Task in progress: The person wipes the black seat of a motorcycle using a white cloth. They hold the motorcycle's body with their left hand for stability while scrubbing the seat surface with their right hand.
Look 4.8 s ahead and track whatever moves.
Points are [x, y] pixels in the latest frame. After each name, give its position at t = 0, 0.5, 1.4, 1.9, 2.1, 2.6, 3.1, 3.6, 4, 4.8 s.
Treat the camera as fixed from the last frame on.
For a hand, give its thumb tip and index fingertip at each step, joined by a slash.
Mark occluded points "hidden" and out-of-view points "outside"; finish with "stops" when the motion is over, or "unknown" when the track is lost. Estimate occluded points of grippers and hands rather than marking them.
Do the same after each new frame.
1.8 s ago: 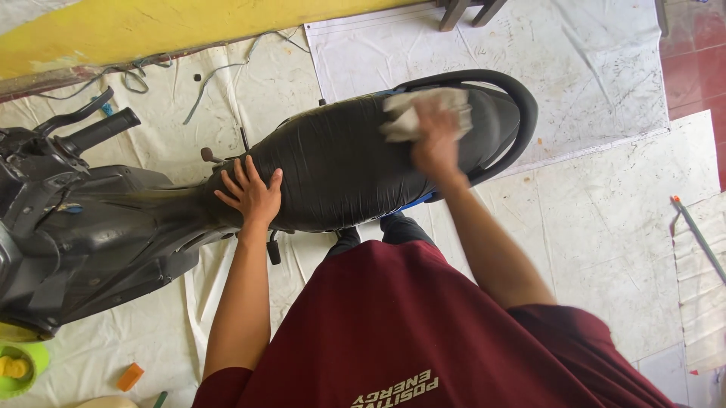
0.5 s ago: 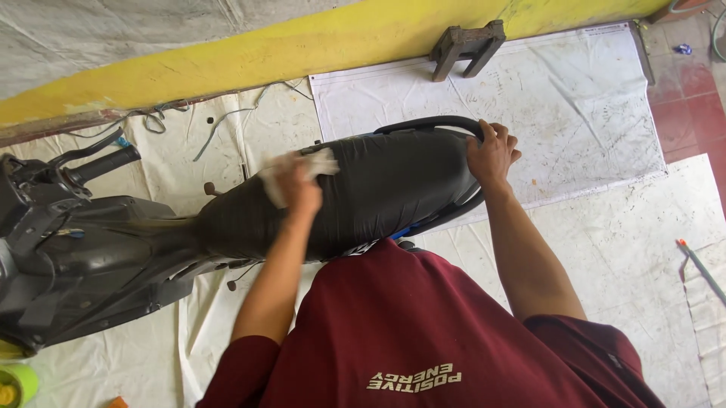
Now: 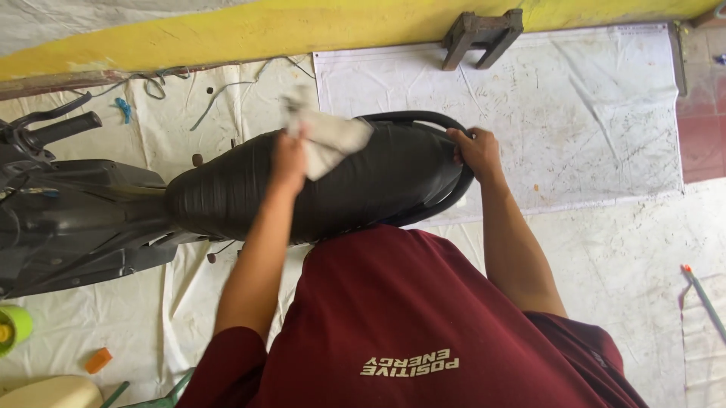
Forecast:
white cloth: [327, 137] [362, 137] [327, 145] [332, 139] [304, 81] [386, 137] [361, 185] [386, 141] [373, 171] [421, 126]
left hand: [305, 124]/[308, 123] [380, 136]/[384, 122] [349, 146]/[327, 125] [306, 128]/[313, 126] [319, 90]/[319, 94] [380, 157]/[385, 138] [345, 165]/[358, 154] [298, 186]/[286, 157] [296, 196]/[283, 163] [295, 201]/[285, 164]
right hand: [451, 129]/[461, 136] [444, 135]/[446, 147] [453, 132]/[461, 149] [457, 126]/[469, 130] [461, 120]/[472, 119] [454, 132]/[473, 114] [366, 204]/[370, 172] [382, 160]/[382, 130] [371, 183]/[390, 165] [432, 154]/[433, 122]

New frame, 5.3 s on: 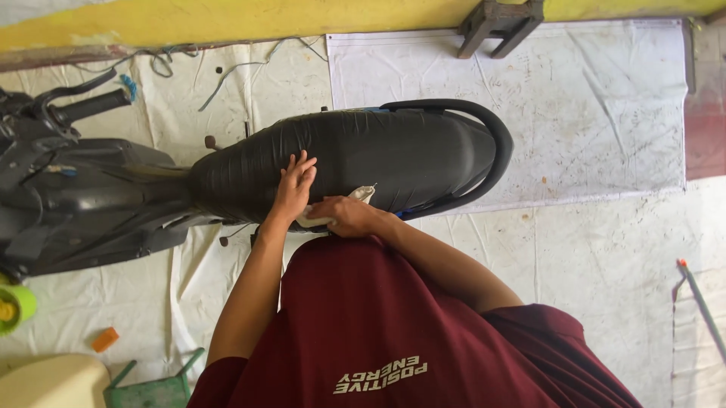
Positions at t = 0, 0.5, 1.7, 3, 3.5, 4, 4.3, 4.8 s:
white cloth: [340, 207] [343, 175] [353, 158] [246, 180] [339, 81] [216, 186] [274, 77] [253, 169]
left hand: [310, 168]/[315, 158] [320, 175]/[328, 168] [259, 189]/[204, 170] [214, 154]/[192, 146] [195, 150]/[195, 156] [191, 152]/[198, 153] stops
right hand: [333, 224]/[308, 216] [365, 163]/[370, 138] [356, 155]/[353, 145] [239, 192]/[222, 174] [348, 70]/[348, 86] [226, 196]/[225, 190] [265, 89]/[277, 84] [252, 168]/[262, 164]

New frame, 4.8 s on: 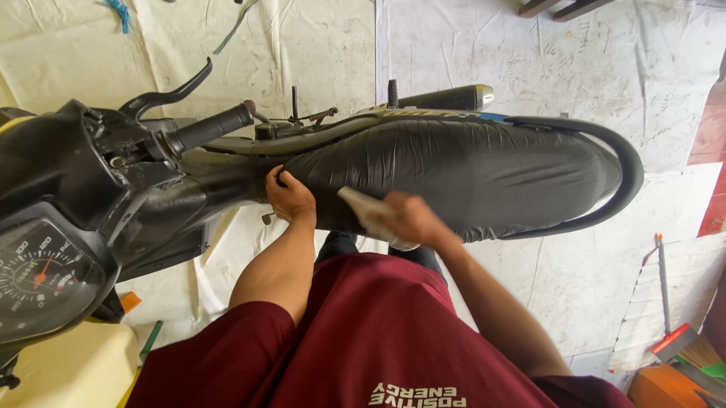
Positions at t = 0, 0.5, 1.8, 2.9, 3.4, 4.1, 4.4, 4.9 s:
white cloth: [373, 215] [378, 170] [404, 234] [440, 137] [457, 237] [550, 241] [608, 187] [568, 242]
left hand: [281, 173]/[282, 167] [282, 176]/[283, 170] [319, 224]/[306, 205] [373, 241]/[350, 214] [375, 237]/[347, 216] [458, 205]/[440, 177] [466, 207]/[433, 181] [437, 230]/[418, 202]
right hand: [377, 217]/[380, 207] [354, 189]/[350, 159] [395, 279]/[376, 272] [435, 124]/[428, 93] [457, 255]/[435, 258] [551, 255]/[538, 246] [607, 205]/[611, 191] [576, 254]/[582, 240]

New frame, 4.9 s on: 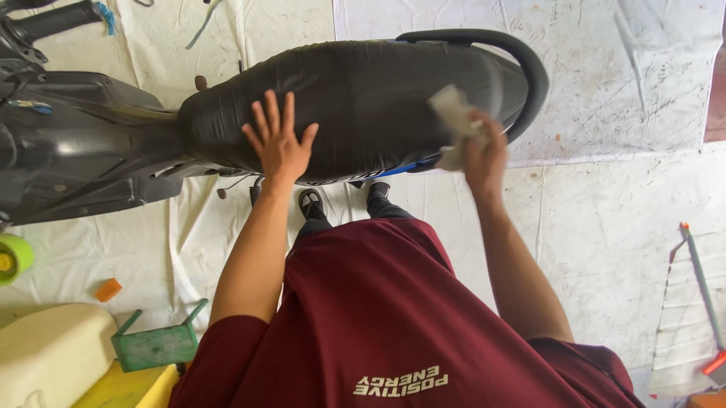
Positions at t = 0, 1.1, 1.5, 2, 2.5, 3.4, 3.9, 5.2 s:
white cloth: [456, 125] [292, 200] [334, 92] [310, 143] [359, 80] [282, 44] [373, 37] [279, 161]
left hand: [317, 126]/[290, 94] [246, 161]/[240, 140] [214, 193]/[215, 181] [282, 124]/[300, 125] [315, 75]/[307, 71] [208, 124]/[180, 109] [204, 123]/[184, 110] [185, 132]/[180, 118]
right hand: [469, 140]/[468, 118] [297, 175]/[295, 171] [319, 117]/[322, 83] [308, 153]/[297, 116] [411, 47]/[424, 12] [267, 65]/[265, 38] [355, 46]/[379, 35] [288, 184]/[268, 171]

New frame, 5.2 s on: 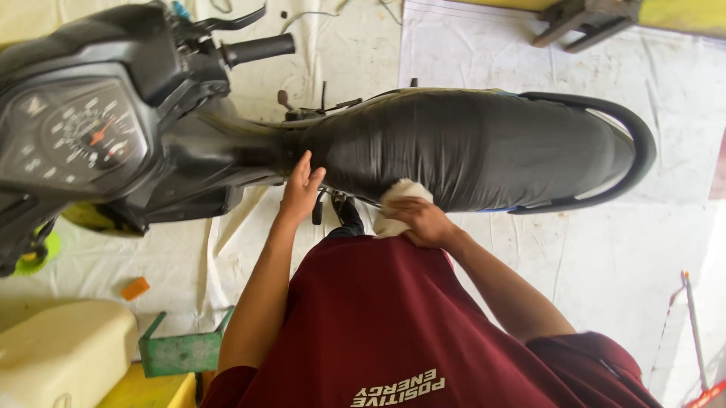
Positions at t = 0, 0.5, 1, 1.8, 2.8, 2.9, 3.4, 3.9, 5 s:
white cloth: [400, 205] [606, 158] [410, 152] [540, 162] [590, 140] [583, 124] [332, 167] [528, 76] [338, 150]
left hand: [322, 169]/[309, 151] [362, 171]/[320, 148] [373, 146]/[350, 130] [509, 171]/[504, 136] [357, 148]/[306, 129] [352, 145]/[310, 126] [293, 156]/[292, 139] [324, 161]/[309, 141] [296, 157]/[285, 140]
right hand: [406, 227]/[389, 212] [577, 157]/[615, 151] [422, 168]/[406, 161] [559, 187]/[543, 163] [600, 157]/[598, 135] [582, 144]/[586, 114] [343, 173]/[322, 165] [516, 95]/[523, 88] [349, 176]/[326, 163]

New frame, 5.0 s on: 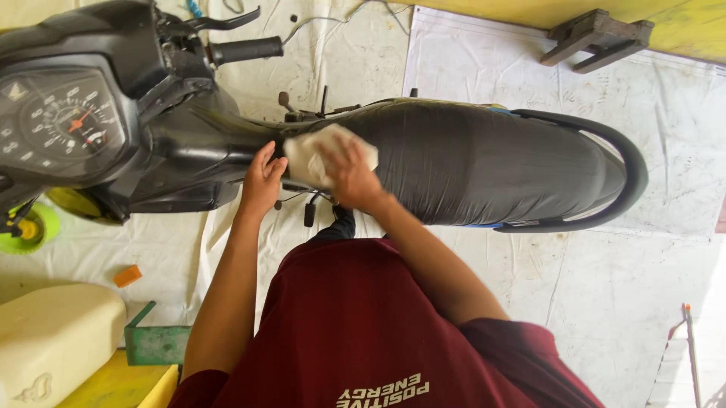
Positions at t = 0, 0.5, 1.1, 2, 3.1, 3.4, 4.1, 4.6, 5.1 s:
white cloth: [324, 155] [547, 217] [446, 185] [487, 188] [376, 165] [575, 165] [319, 191] [295, 120] [415, 112]
left hand: [284, 161]/[275, 143] [376, 160]/[367, 136] [399, 163]/[384, 133] [355, 165]/[309, 134] [290, 177]/[286, 157] [314, 176]/[304, 150] [279, 161]/[295, 150] [281, 107]/[275, 104] [428, 133]/[441, 102]
right hand: [334, 181]/[313, 168] [545, 224]/[558, 207] [438, 214]/[428, 206] [486, 217]/[474, 200] [384, 189]/[369, 174] [569, 175]/[578, 161] [334, 173]/[319, 177] [498, 163]/[501, 149] [561, 170]/[588, 153]

